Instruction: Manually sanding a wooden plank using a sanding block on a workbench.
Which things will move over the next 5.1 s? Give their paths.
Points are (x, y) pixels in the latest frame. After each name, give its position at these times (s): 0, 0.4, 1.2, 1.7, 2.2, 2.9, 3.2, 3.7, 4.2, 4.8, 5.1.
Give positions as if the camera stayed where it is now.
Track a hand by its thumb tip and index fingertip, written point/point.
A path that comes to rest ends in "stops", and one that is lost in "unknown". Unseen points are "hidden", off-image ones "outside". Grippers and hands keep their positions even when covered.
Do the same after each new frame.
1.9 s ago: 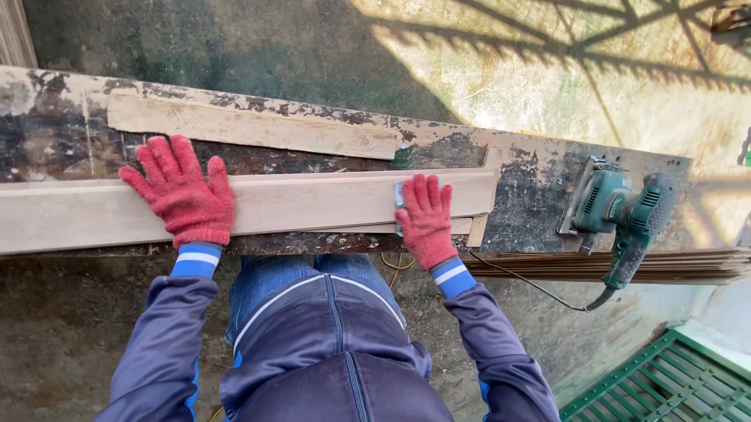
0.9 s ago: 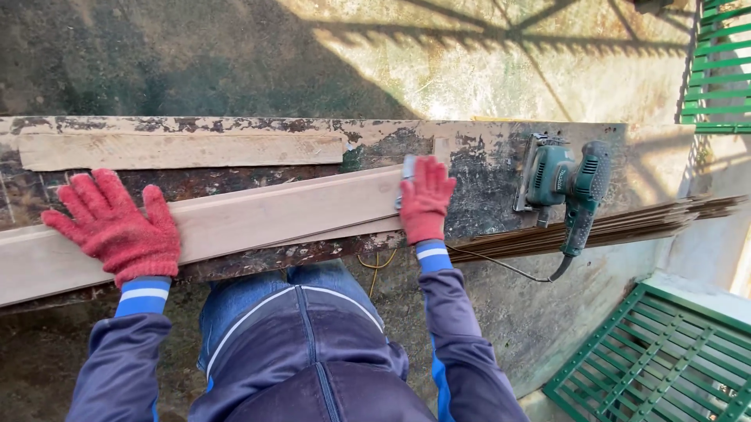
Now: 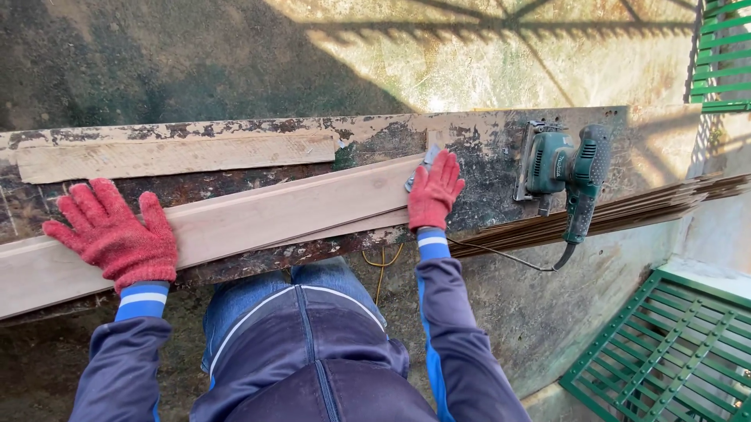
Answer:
folded blue-grey sandpaper block: (422, 168) (414, 190) (393, 191) (367, 183) (356, 178) (404, 188) (381, 199) (400, 180) (420, 185) (324, 236) (412, 183)
long pale wooden plank: (217, 229) (219, 228) (220, 226) (211, 232) (202, 235) (202, 237) (206, 234) stops
right hand: (423, 169)/(446, 152) (414, 193)/(437, 174) (397, 200)/(403, 180) (368, 191)/(384, 163) (356, 185)/(373, 156) (402, 193)/(422, 171) (392, 200)/(402, 174) (403, 184)/(419, 159) (428, 189)/(445, 169) (325, 237)/(328, 208) (418, 179)/(435, 159)

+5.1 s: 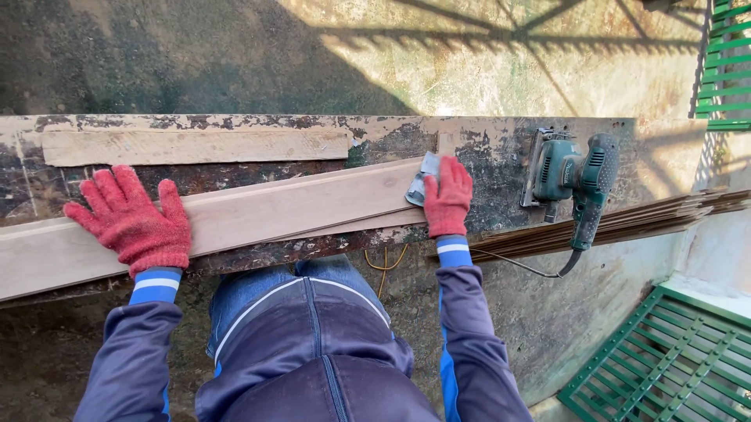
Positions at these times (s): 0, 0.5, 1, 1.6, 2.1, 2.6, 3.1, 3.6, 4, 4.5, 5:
folded blue-grey sandpaper block: (422, 179) (414, 183) (412, 182) (419, 186) (395, 193) (373, 204) (269, 237) (404, 186) (392, 191) (340, 211) (337, 205)
right hand: (429, 175)/(446, 156) (423, 135)/(458, 112) (419, 141)/(455, 112) (424, 148)/(468, 119) (402, 148)/(430, 121) (371, 160)/(395, 128) (235, 195)/(241, 152) (427, 141)/(460, 127) (409, 148)/(440, 126) (337, 166)/(364, 133) (339, 158)/(367, 129)

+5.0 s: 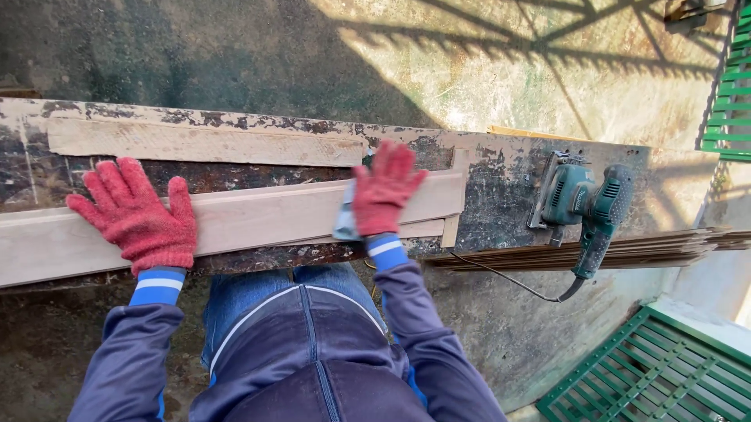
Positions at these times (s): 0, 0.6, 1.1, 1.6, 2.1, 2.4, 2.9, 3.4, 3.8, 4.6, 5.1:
folded blue-grey sandpaper block: (347, 216) (388, 208) (149, 250) (307, 214) (177, 238) (241, 236) (237, 237) (164, 236) (157, 255) (370, 240) (406, 226)
long pale wooden plank: (228, 222) (114, 240) (52, 251) (26, 252) (30, 253) (31, 249) (29, 247) (31, 250) (71, 245) (227, 226) (226, 226)
left hand: (180, 181)/(123, 155) (128, 195)/(67, 169) outside outside outside outside outside outside outside (207, 177)/(151, 162) (204, 176)/(148, 157)
right hand: (353, 168)/(385, 142) (405, 161)/(441, 144) (143, 191)/(154, 152) (326, 170)/(367, 162) (175, 179)/(191, 145) (250, 177)/(290, 157) (246, 180)/(290, 161) (158, 174)/(160, 136) (149, 197)/(151, 158) (352, 202)/(364, 168) (388, 189)/(398, 154)

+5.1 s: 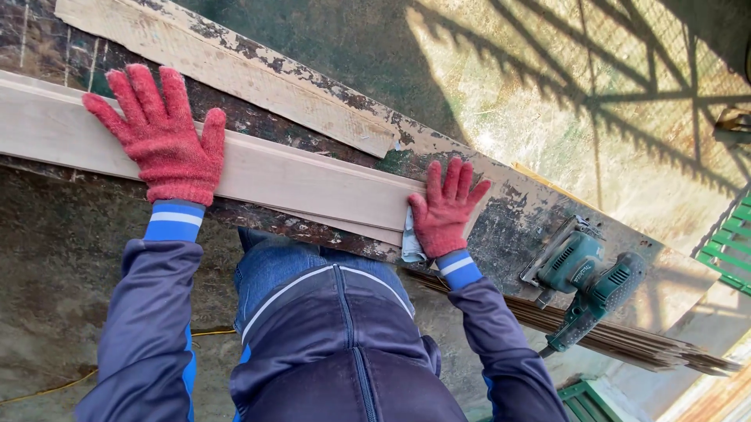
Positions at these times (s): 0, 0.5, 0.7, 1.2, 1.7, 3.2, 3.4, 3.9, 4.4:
folded blue-grey sandpaper block: (412, 237) (370, 231) (415, 238) (397, 235) (291, 231) (423, 206) (481, 207) (456, 211) (460, 186)
long pale wooden plank: (229, 168) (234, 164) (233, 163) (240, 164) (236, 162) (249, 170) (242, 169) (239, 169) (235, 166)
left hand: (223, 107)/(171, 63) (221, 102)/(170, 61) (225, 101)/(171, 61) (223, 101)/(169, 62) (220, 104)/(167, 60) (217, 112)/(170, 81) stops
right hand: (407, 192)/(433, 162) (357, 188)/(377, 156) (421, 193)/(442, 168) (398, 188)/(421, 161) (252, 177)/(243, 139) (414, 215)/(426, 188) (479, 216)/(482, 190) (462, 211)/(464, 189) (431, 205)/(463, 164)

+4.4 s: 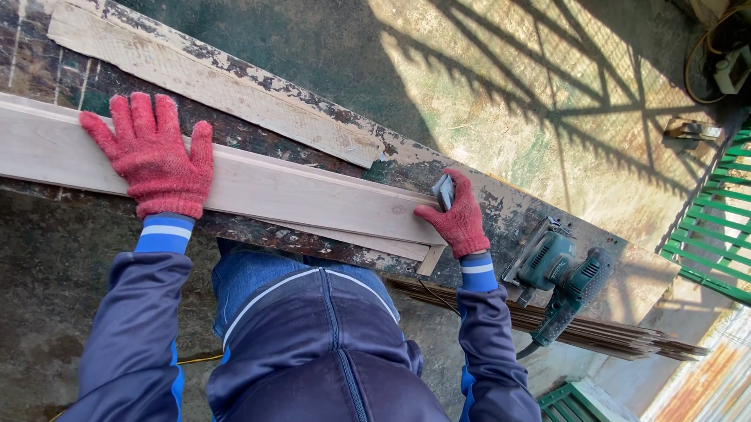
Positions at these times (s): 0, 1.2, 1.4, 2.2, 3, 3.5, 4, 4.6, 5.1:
folded blue-grey sandpaper block: (444, 191) (361, 188) (420, 199) (306, 175) (405, 198) (406, 205) (418, 205) (470, 222) (472, 208)
long pale wooden plank: (225, 179) (225, 178) (217, 175) (192, 169) (245, 178) (250, 183) (258, 184) (266, 185) (265, 185)
left hand: (209, 124)/(160, 97) (208, 122)/(159, 98) (203, 117)/(150, 88) (200, 124)/(153, 92) (202, 119)/(157, 89) (201, 122)/(159, 95) (201, 121)/(162, 94) (211, 130)/(180, 93) (214, 128)/(177, 89)
right hand: (417, 211)/(446, 171) (370, 191)/(357, 179) (423, 205)/(416, 194) (312, 180)/(303, 170) (407, 199)/(407, 186) (412, 208)/(412, 190) (424, 211)/(424, 191) (463, 224)/(465, 229) (465, 209)/(468, 214)

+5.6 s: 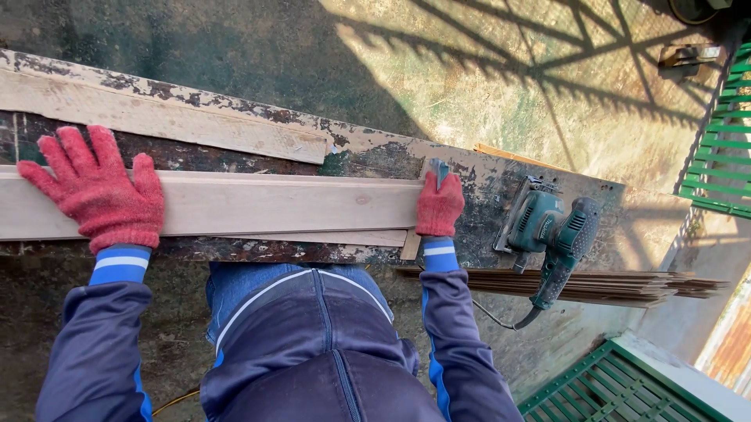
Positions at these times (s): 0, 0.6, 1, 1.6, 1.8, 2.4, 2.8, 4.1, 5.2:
folded blue-grey sandpaper block: (439, 171) (369, 193) (208, 191) (103, 200) outside outside (215, 205) outside outside
long pale wooden plank: (209, 204) (169, 205) (33, 203) outside outside outside outside outside outside
left hand: (145, 159)/(95, 126) (138, 155)/(76, 125) (110, 165)/(45, 139) outside outside outside outside outside outside
right hand: (431, 172)/(436, 177) (380, 197)/(365, 181) (216, 197)/(203, 182) (110, 204)/(91, 192) outside (33, 206)/outside (218, 205)/(207, 187) (12, 211)/outside outside

